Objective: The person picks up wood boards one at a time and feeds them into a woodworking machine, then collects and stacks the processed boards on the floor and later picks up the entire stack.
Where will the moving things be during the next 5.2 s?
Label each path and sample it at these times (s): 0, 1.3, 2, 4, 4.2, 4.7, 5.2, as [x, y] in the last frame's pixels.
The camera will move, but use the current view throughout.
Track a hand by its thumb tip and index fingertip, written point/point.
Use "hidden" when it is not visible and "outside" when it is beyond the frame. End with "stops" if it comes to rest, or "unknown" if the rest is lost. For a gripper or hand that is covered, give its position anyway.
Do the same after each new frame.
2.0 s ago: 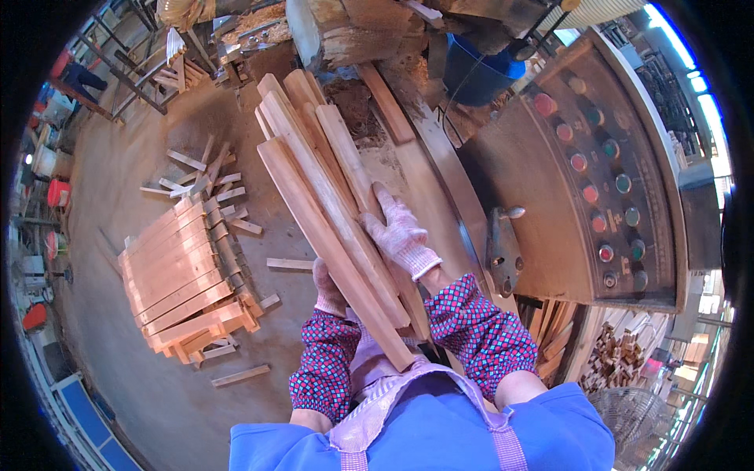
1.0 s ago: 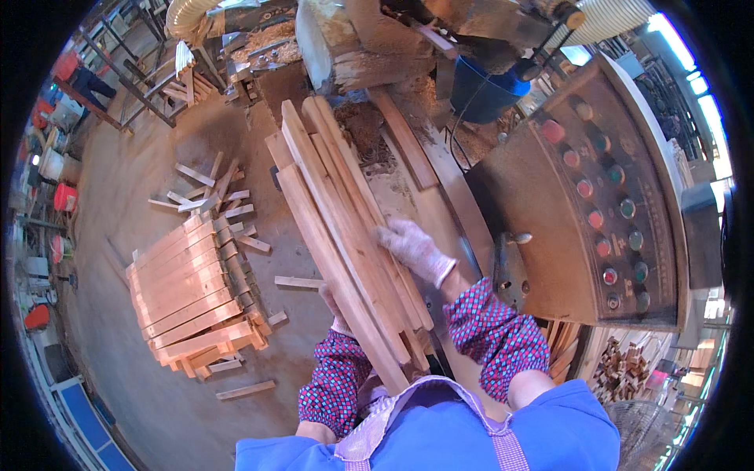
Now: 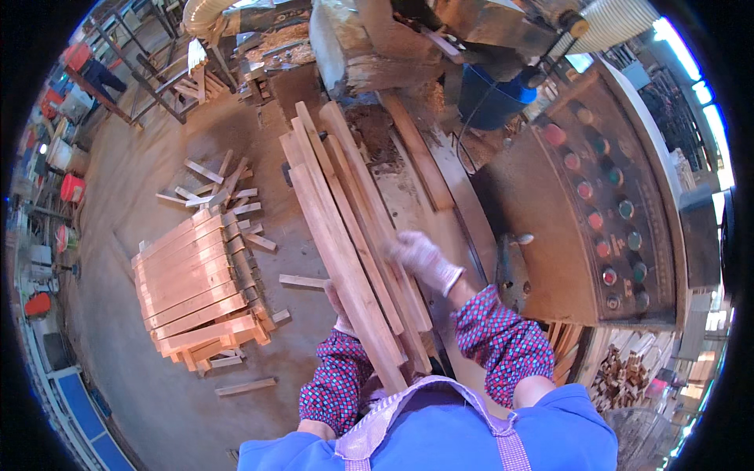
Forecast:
bundle of wood boards: [350, 247] [355, 259] [355, 245] [360, 248] [359, 242] [374, 243] hidden
wood board: [377, 214] [417, 135] hidden hidden hidden hidden hidden
wood board: hidden hidden hidden [429, 180] [419, 140] [414, 130] hidden
wood board: hidden hidden hidden hidden hidden [418, 270] [413, 137]
left hand: [326, 285]/[363, 255] [322, 283]/[367, 258] [345, 290]/[399, 277] [394, 281]/[392, 267] [395, 274]/[392, 263] [405, 278]/[401, 275] [412, 285]/[401, 265]
right hand: [389, 247]/[389, 248] [380, 276]/[370, 253] [441, 228]/[440, 203] [448, 252]/[451, 229] [431, 187]/[432, 166] [434, 334]/[445, 294] [431, 181]/[431, 160]

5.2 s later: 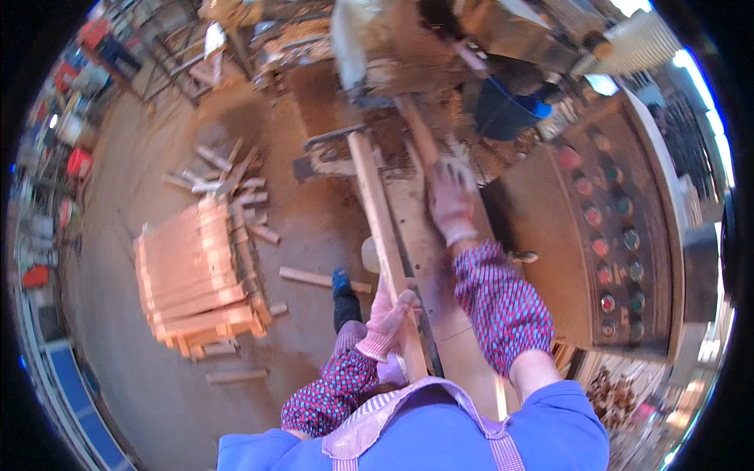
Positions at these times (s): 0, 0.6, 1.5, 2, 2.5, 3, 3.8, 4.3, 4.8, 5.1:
wood board: [385, 241] [440, 272] [402, 156] hidden hidden hidden hidden hidden hidden hidden
wood board: hidden [198, 335] [204, 324] [174, 337] [423, 244] [395, 160] hidden hidden hidden hidden
wood board: hidden hidden hidden [185, 337] [288, 299] [295, 244] [432, 162] [404, 129] hidden hidden
wood board: hidden [193, 306] [193, 306] [193, 306] [193, 306] [193, 306] [206, 319] [337, 266] [435, 174] [416, 155]
wood board: hidden hidden hidden hidden hidden hidden [200, 324] [300, 254] [344, 244] [331, 225]
left hand: [410, 291]/[401, 271] [414, 320]/[403, 304] [216, 322]/[211, 315] [234, 336]/[244, 331] [303, 310]/[321, 305] [337, 271]/[340, 253] [199, 312]/[206, 309] [312, 283]/[322, 272] [356, 269]/[364, 261] [361, 256]/[370, 242]
right hand: [438, 189]/[440, 168] [454, 361]/[462, 339] [411, 184]/[412, 163] [282, 393]/[277, 357] [441, 304]/[454, 282] [390, 327]/[400, 287] [454, 210]/[460, 189] [381, 376]/[389, 345] [447, 232]/[452, 209] [406, 321]/[416, 284]

